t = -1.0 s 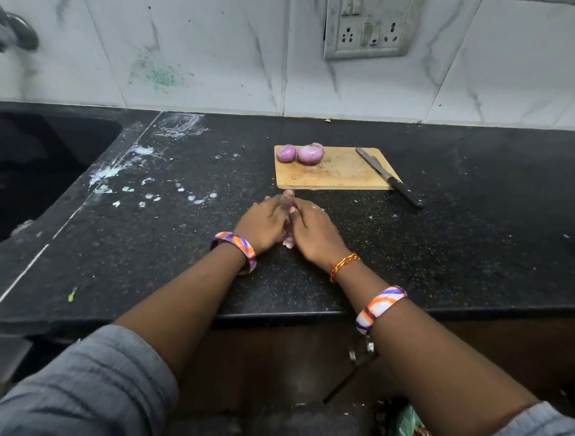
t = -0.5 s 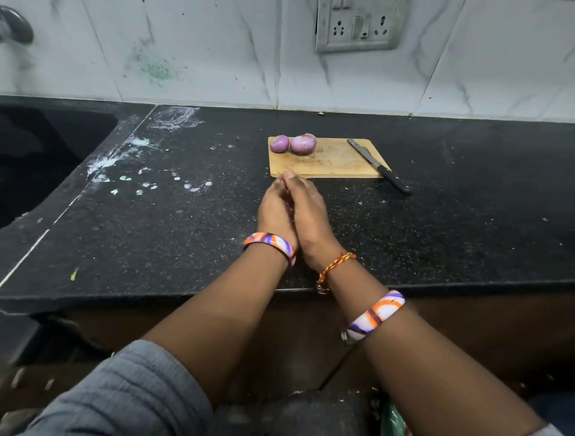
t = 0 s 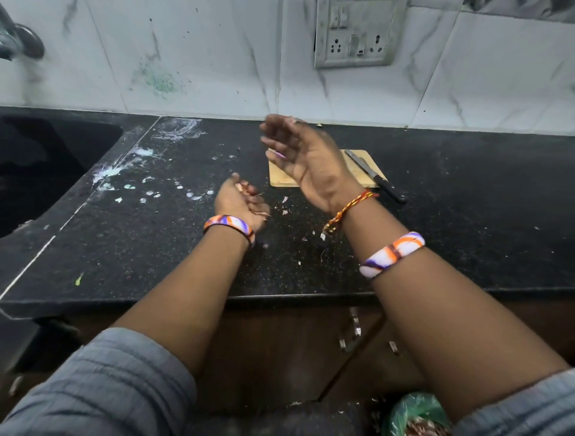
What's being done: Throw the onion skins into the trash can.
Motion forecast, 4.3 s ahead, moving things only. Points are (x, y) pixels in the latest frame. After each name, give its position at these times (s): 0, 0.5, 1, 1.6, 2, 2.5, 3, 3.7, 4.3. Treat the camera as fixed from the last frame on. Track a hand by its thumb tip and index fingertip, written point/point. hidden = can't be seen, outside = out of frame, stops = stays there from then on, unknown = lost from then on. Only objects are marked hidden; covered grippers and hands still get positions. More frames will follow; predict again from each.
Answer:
bunch of onion skins: (248, 198) (218, 206) (229, 215) (244, 244) (253, 223) (271, 188) (239, 191) (266, 212) (274, 341)
left hand: (244, 176)/(246, 185) (220, 183)/(215, 197) (227, 186)/(228, 205) (259, 224)/(251, 239) (257, 217)/(258, 217) (280, 177)/(271, 178) (245, 182)/(237, 179) (284, 201)/(271, 204) (304, 335)/(287, 341)
right hand: (288, 125)/(267, 124) (281, 212)/(275, 206) (315, 232)/(312, 231) (296, 257)/(293, 249) (271, 216)/(263, 215) (298, 170)/(295, 164) (314, 197)/(312, 193) (365, 212)/(363, 214) (328, 247)/(317, 237)

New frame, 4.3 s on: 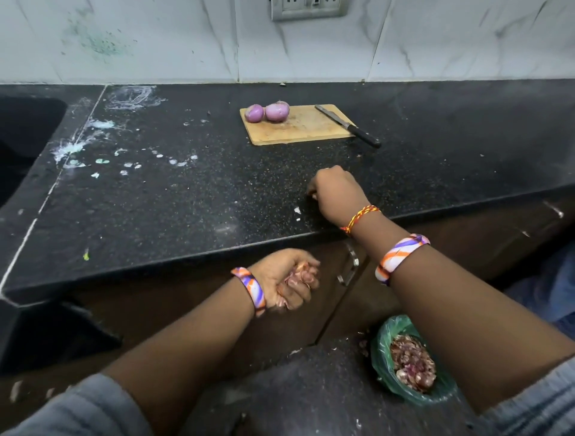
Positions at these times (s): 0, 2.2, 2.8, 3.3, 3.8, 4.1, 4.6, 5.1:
bunch of onion skins: (297, 274) outside outside hidden hidden hidden hidden hidden
small peeled red onion: (254, 113) (254, 113) (254, 113) (254, 113) (254, 113) (254, 113) (261, 112) (272, 111)
large peeled red onion: (277, 111) (277, 111) (277, 111) (277, 111) (277, 111) (277, 111) (274, 113) (296, 110)
left hand: (321, 264)/(310, 270) outside outside (218, 376)/(220, 362) (336, 237)/(332, 249) (327, 145)/(311, 150) (262, 116)/(254, 116) (285, 110)/(277, 110)
right hand: (325, 189)/(312, 184) outside outside (233, 359)/(231, 355) (352, 240)/(348, 238) (337, 165)/(332, 166) (278, 125)/(281, 94) (292, 109)/(301, 101)

